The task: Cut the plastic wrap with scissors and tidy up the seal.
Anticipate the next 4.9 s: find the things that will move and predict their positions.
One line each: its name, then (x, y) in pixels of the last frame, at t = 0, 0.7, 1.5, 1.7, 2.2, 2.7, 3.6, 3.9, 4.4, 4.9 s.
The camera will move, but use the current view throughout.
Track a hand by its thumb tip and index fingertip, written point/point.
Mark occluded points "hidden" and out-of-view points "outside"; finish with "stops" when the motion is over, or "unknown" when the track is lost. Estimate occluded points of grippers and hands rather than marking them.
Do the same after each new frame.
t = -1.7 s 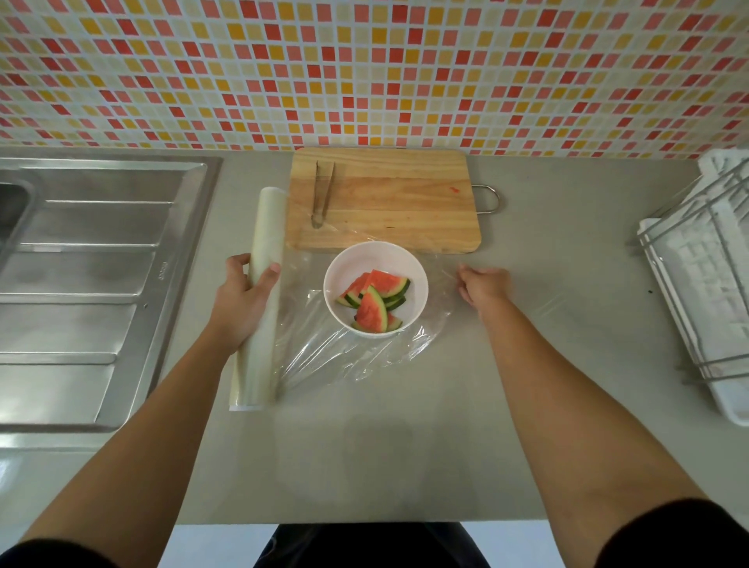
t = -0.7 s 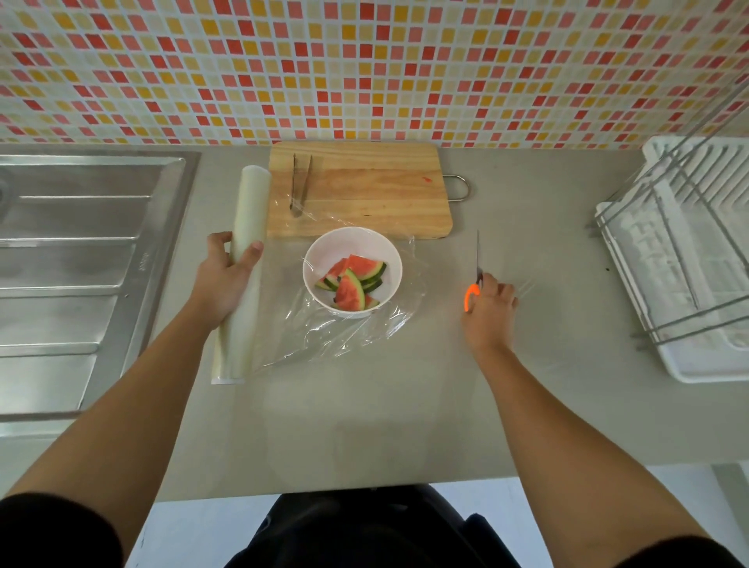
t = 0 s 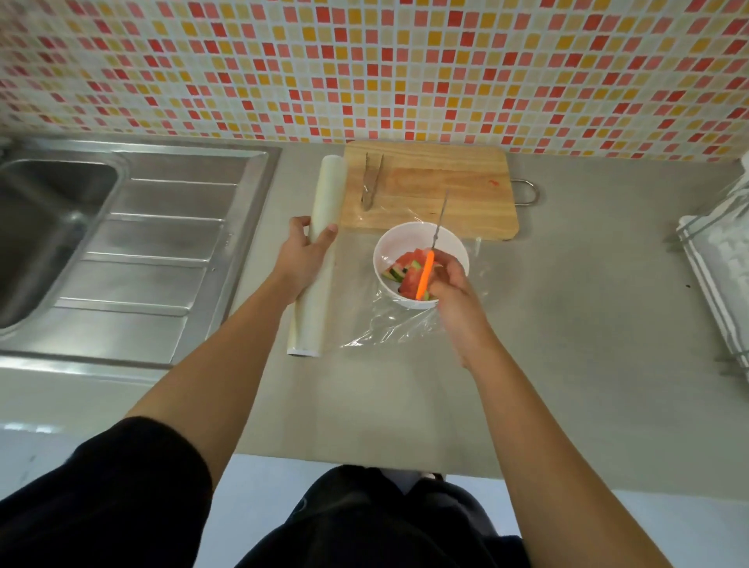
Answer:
orange-handled scissors: (431, 253) (355, 358) (335, 432) (335, 416) (337, 392) (335, 377) (337, 367) (336, 355) (339, 343) (337, 340)
left hand: (336, 222)/(315, 225) (328, 222)/(311, 230) (329, 226)/(315, 234) (330, 225)/(315, 232) (331, 223)/(318, 231) (329, 225)/(315, 232) (327, 224)/(317, 230) (325, 226)/(316, 232) (321, 219)/(315, 228) (317, 221)/(315, 229)
right hand: (417, 280)/(414, 255) (335, 375)/(345, 355) (312, 449)/(328, 430) (315, 434)/(329, 416) (321, 412)/(329, 397) (317, 398)/(327, 386) (323, 383)/(327, 376) (319, 372)/(326, 367) (325, 361)/(331, 353) (319, 350)/(337, 357)

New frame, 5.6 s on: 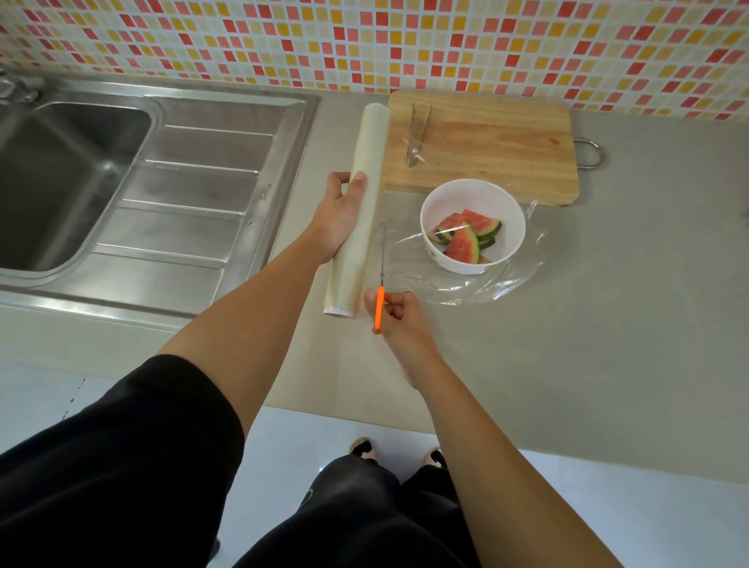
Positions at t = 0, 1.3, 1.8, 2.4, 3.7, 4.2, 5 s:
roll of plastic wrap: (359, 210) (362, 214) (360, 220) (355, 222) (344, 233) (341, 236) (331, 244)
orange-handled scissors: (382, 285) (384, 247) (387, 237) (385, 227) (383, 202) (384, 192) (384, 186)
left hand: (362, 172)/(357, 182) (363, 177)/(361, 185) (361, 181)/(360, 190) (356, 183)/(355, 193) (346, 194)/(348, 201) (345, 195)/(347, 203) (334, 208)/(338, 211)
right hand: (364, 289)/(376, 299) (367, 246)/(376, 266) (368, 234)/(380, 265) (366, 224)/(373, 257) (365, 195)/(377, 233) (367, 185)/(376, 221) (366, 178)/(377, 217)

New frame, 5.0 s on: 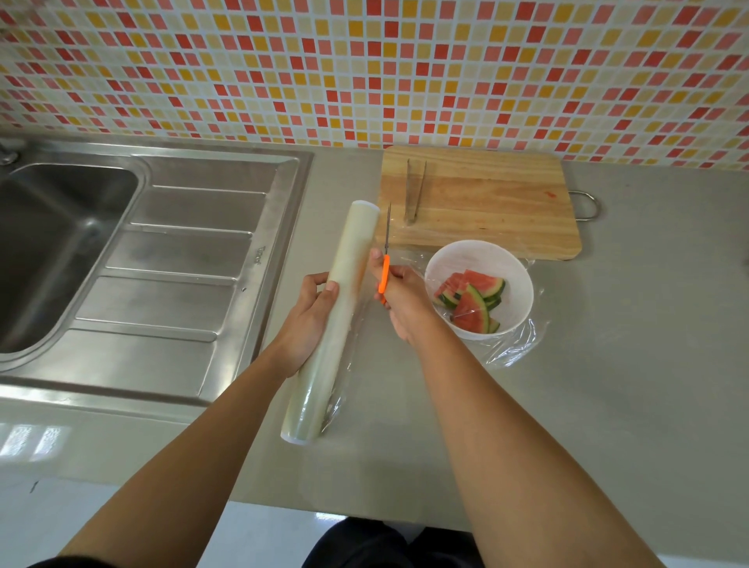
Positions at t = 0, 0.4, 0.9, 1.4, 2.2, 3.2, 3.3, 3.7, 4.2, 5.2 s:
roll of plastic wrap: (335, 320) (325, 326) (298, 327) (295, 311) stops
orange-handled scissors: (387, 254) (385, 254) (375, 254) (355, 307) stops
left hand: (336, 281)/(339, 280) (328, 285)/(332, 286) (299, 285)/(303, 289) (308, 281)/(292, 268) (315, 283)/(284, 266) (436, 287)/(431, 297) (434, 289)/(431, 296) (426, 295)/(420, 298) (425, 288)/(414, 295) (407, 287)/(398, 281)
right hand: (368, 247)/(381, 286) (366, 245)/(377, 285) (351, 245)/(367, 278) (350, 311)/(362, 318) (355, 320)/(361, 317) (482, 229)/(484, 235) (481, 231)/(482, 242) (484, 228)/(480, 239) (470, 231)/(460, 244) (481, 227)/(474, 220)

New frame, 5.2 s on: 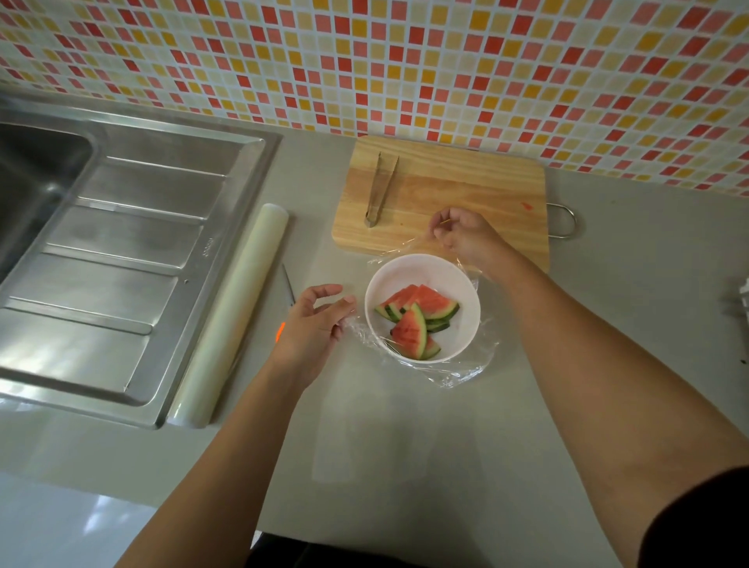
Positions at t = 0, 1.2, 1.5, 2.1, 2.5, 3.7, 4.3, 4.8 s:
left hand: (350, 298)/(341, 292) (366, 282)/(381, 268) (360, 287)/(378, 282) (363, 272)/(373, 298) (362, 272)/(370, 298) (364, 274)/(368, 293) (365, 275)/(369, 295) (362, 274)/(364, 291)
right hand: (442, 238)/(432, 232) (422, 234)/(415, 229) (420, 232)/(416, 231) (428, 252)/(428, 247) (450, 264)/(439, 265) (510, 299)/(500, 264) (415, 279)/(418, 242) (475, 278)/(466, 262)

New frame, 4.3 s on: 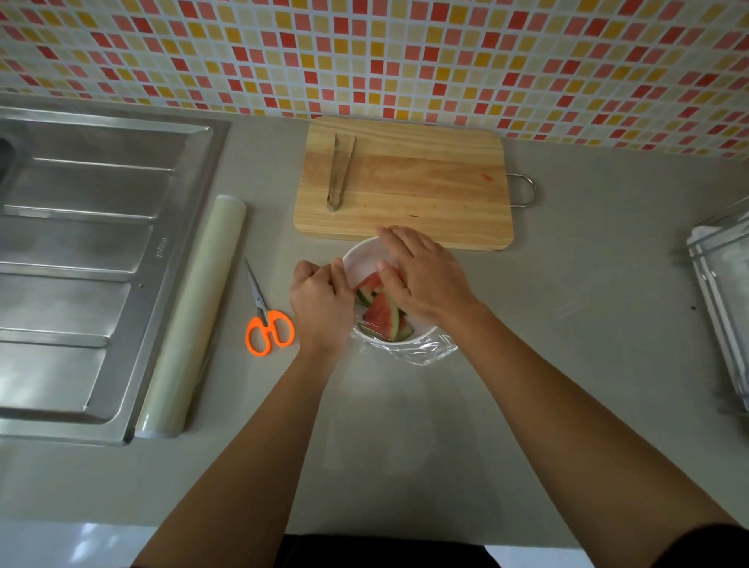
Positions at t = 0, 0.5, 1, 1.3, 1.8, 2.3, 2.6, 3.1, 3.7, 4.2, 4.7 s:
left hand: (332, 260)/(338, 280) (328, 259)/(333, 277) (330, 260)/(335, 281) (322, 260)/(341, 286) (342, 233)/(356, 253) (331, 278)/(347, 308) (323, 252)/(344, 275) (336, 250)/(348, 273) (333, 251)/(344, 264) (332, 254)/(343, 266) (341, 241)/(353, 240)
right hand: (382, 259)/(382, 222) (442, 251)/(433, 237) (445, 283)/(468, 270) (421, 278)/(450, 262) (431, 286)/(443, 280) (423, 254)/(433, 248) (376, 274)/(393, 232) (390, 264)/(408, 230) (459, 256)/(437, 241) (459, 299)/(429, 301) (445, 312)/(420, 330)

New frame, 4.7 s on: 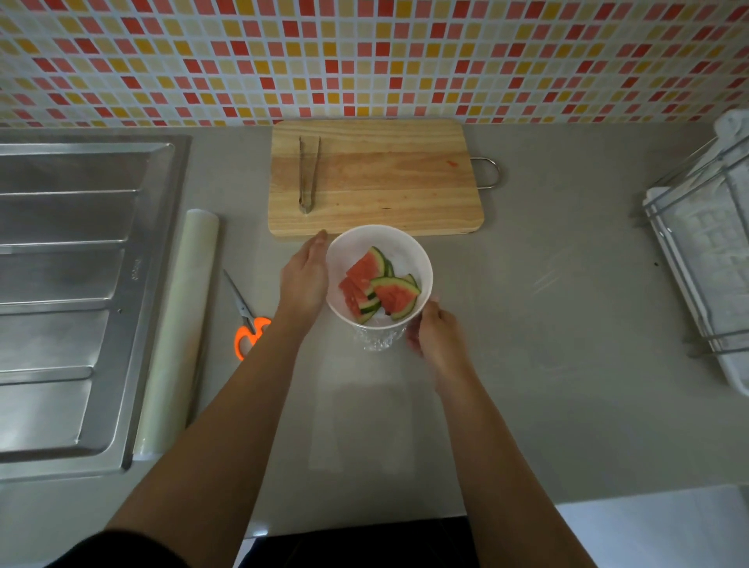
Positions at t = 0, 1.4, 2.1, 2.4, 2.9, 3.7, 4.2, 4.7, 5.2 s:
white bowl of watermelon slices: (378, 278) (368, 274) (363, 273) (369, 275) stops
left hand: (318, 240)/(330, 239) (309, 257)/(322, 264) (304, 261)/(318, 264) (307, 259)/(324, 262) (309, 260)/(324, 263) (321, 241)/(326, 230) (314, 246)/(328, 238) (316, 246)/(331, 239) (316, 246)/(329, 255)
right hand: (428, 297)/(405, 318) (409, 307)/(413, 285) (375, 264)/(412, 237) (391, 257)/(400, 256) (373, 279)/(438, 243) (403, 318)/(430, 294) (414, 344)/(414, 301) (391, 355)/(406, 316) (403, 349)/(433, 273)

